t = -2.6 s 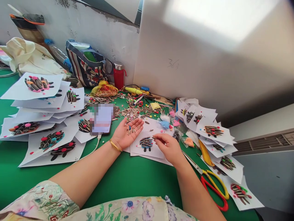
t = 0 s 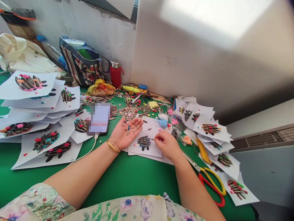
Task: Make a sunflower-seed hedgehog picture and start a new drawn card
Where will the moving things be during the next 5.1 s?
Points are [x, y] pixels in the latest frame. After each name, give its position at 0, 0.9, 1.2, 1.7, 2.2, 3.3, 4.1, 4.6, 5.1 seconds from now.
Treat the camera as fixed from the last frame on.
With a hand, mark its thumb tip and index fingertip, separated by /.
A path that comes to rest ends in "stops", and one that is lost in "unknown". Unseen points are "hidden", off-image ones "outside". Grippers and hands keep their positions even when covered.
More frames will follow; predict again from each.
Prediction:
small handful of sunflower seeds: [129, 129] [129, 130] [129, 130] [134, 136] [135, 138] hidden hidden hidden hidden
striped sunflower seed: hidden hidden hidden hidden [137, 136] [155, 139] [155, 142] [153, 141] [152, 141]
left hand: [125, 117]/[137, 117] [126, 117]/[138, 118] [126, 117]/[138, 118] [133, 120]/[147, 124] [135, 123]/[149, 127] [136, 101]/[136, 102] [141, 131]/[144, 126] [141, 133]/[145, 131] [139, 134]/[142, 132]
right hand: [156, 139]/[155, 140] [153, 140]/[152, 142] [154, 139]/[152, 141] [135, 142]/[132, 138] [138, 140]/[138, 141] [158, 140]/[155, 140] [158, 143]/[156, 144] [156, 142]/[154, 142] [155, 142]/[154, 143]

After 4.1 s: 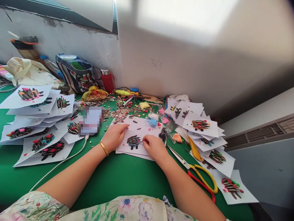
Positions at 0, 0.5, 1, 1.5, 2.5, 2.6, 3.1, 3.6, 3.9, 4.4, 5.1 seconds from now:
left hand: [127, 132]/[130, 126] [127, 133]/[131, 131] [125, 134]/[130, 132] [125, 134]/[129, 132] [127, 136]/[130, 135] [128, 138]/[130, 135] [124, 130]/[122, 135] [132, 126]/[131, 118] [136, 118]/[136, 111] [143, 110]/[141, 109] [120, 101]/[119, 104]

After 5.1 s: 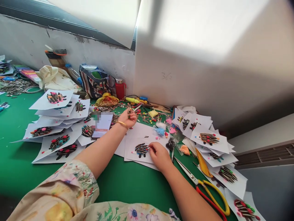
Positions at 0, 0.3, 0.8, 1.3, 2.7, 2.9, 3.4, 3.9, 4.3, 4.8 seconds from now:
large handful of sunflower seeds: [130, 112] [121, 123] [121, 130] [129, 138] [128, 132] stops
left hand: [132, 108]/[131, 111] [125, 119]/[122, 121] [125, 125]/[123, 126] [135, 133]/[134, 137] [132, 126]/[131, 129] [132, 126]/[131, 129] [132, 126]/[132, 129] [132, 127]/[132, 130] [132, 126]/[133, 129] [128, 126]/[136, 126]
right hand: [152, 149]/[148, 147] [151, 149]/[148, 148] [153, 148]/[150, 146] [137, 137]/[135, 132] [153, 151]/[149, 152] [152, 151]/[149, 152] [151, 150]/[148, 151] [150, 151]/[147, 150] [151, 150]/[148, 149] [152, 149]/[148, 148]

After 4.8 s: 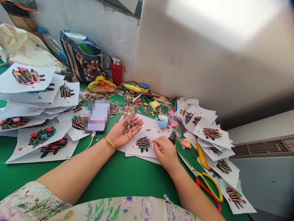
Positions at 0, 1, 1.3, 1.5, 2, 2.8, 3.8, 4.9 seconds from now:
large handful of sunflower seeds: [129, 126] [129, 128] [121, 118] hidden hidden hidden hidden hidden
dark sunflower seed: hidden hidden [156, 137] [156, 144] [157, 142] stops
small lump of red clay: [168, 127] [168, 127] [168, 127] [168, 127] [168, 127] [168, 127] hidden [143, 134]
left hand: [129, 118]/[137, 118] [130, 118]/[139, 119] [120, 108]/[126, 107] [130, 119]/[133, 111] [138, 132]/[139, 128] [134, 127]/[136, 125] [136, 131]/[141, 129] [148, 136]/[146, 133]
right hand: [156, 144]/[152, 143] [144, 125]/[141, 126] [159, 137]/[157, 137] [158, 146]/[157, 145] [160, 144]/[159, 145] [162, 145]/[158, 143] [168, 127]/[166, 127] [168, 133]/[165, 134]

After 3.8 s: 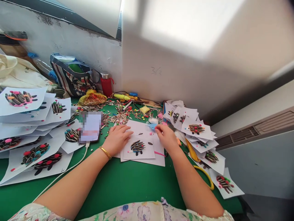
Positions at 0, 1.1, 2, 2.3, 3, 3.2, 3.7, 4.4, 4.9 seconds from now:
small lump of red clay: hidden [136, 139] [138, 145] [139, 147] [143, 145] [144, 145] [141, 146] [130, 133] hidden
left hand: [129, 137]/[133, 134] [138, 139]/[137, 137] [142, 147]/[140, 150] [143, 149]/[140, 151] [141, 148]/[139, 151] [139, 144]/[141, 141] [141, 147]/[143, 143] [132, 133]/[132, 131] [132, 133]/[134, 131]
right hand: [157, 129]/[155, 129] [159, 135]/[156, 136] [144, 149]/[140, 148] [144, 149]/[141, 150] [144, 150]/[143, 151] [145, 147]/[143, 144] [141, 149]/[142, 147] [151, 138]/[150, 138] [150, 140]/[149, 141]

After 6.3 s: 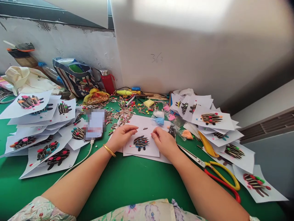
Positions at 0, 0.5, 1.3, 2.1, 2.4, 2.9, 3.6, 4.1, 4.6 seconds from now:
small lump of red clay: hidden [136, 137] hidden [138, 139] [137, 139] [142, 136] [144, 140] [144, 141] [143, 139]
left hand: [136, 130]/[137, 129] [138, 131]/[138, 135] [136, 137]/[134, 136] [134, 140]/[135, 142] [134, 141]/[136, 143] [141, 139]/[142, 134] [141, 139]/[141, 141] [142, 141]/[140, 143] [141, 139]/[141, 141]
right hand: [154, 134]/[153, 135] [153, 134]/[147, 131] [145, 139]/[143, 138] [140, 139]/[137, 140] [139, 140]/[137, 140] [143, 139]/[142, 135] [143, 142]/[142, 141] [144, 143]/[143, 144] [146, 141]/[145, 142]

